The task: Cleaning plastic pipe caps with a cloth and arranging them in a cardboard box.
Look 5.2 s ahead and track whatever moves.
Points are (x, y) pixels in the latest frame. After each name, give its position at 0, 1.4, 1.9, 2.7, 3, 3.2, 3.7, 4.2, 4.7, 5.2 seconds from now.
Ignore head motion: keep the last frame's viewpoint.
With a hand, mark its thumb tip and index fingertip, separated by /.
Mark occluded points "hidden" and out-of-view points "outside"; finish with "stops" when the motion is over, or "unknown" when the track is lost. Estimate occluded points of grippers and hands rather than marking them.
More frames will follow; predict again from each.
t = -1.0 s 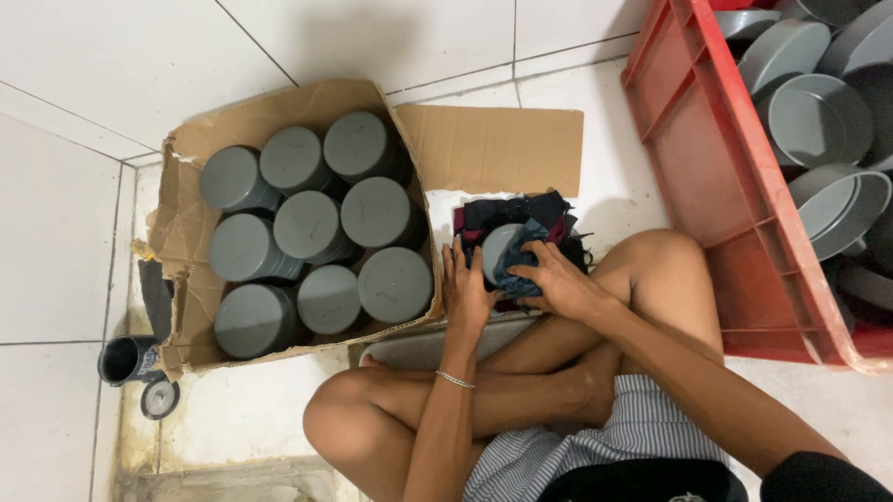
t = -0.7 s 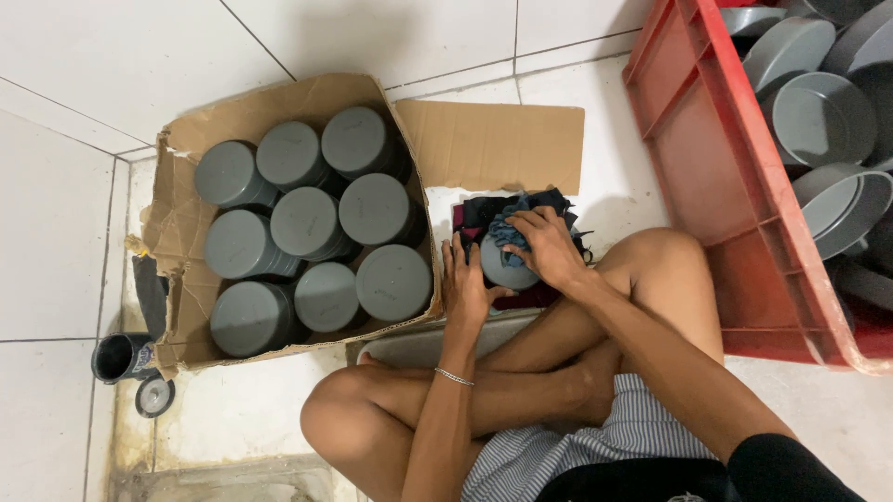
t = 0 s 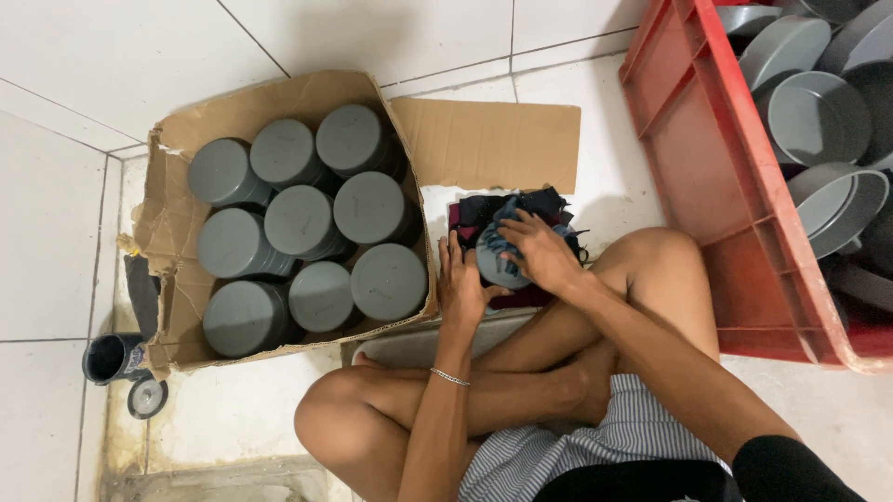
blue cleaning cloth: (502, 234) (509, 242) (521, 233) (506, 244) (524, 254) (522, 229) (528, 255) (523, 264) (514, 233) (525, 228)
left hand: (507, 293)/(474, 251) (505, 291)/(473, 244) (510, 293)/(475, 243) (508, 293)/(475, 252) (507, 293)/(472, 256) (511, 292)/(476, 254) (508, 294)/(473, 251) (485, 287)/(467, 248) (506, 293)/(472, 247) (514, 294)/(473, 248)
right hand: (498, 257)/(497, 234) (496, 267)/(489, 251) (515, 246)/(512, 227) (491, 259)/(487, 244) (523, 281)/(518, 270) (519, 239)/(515, 228) (529, 274)/(523, 263) (498, 283)/(494, 275) (494, 252)/(491, 243) (520, 247)/(521, 234)

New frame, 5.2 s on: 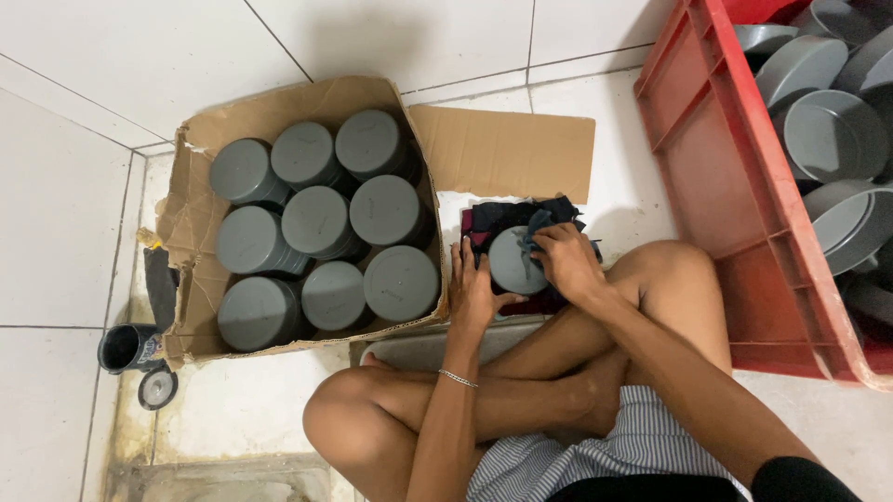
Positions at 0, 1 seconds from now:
blue cleaning cloth: (537, 236) (528, 267)
right hand: (531, 254)/(533, 241) (503, 287)/(502, 284)

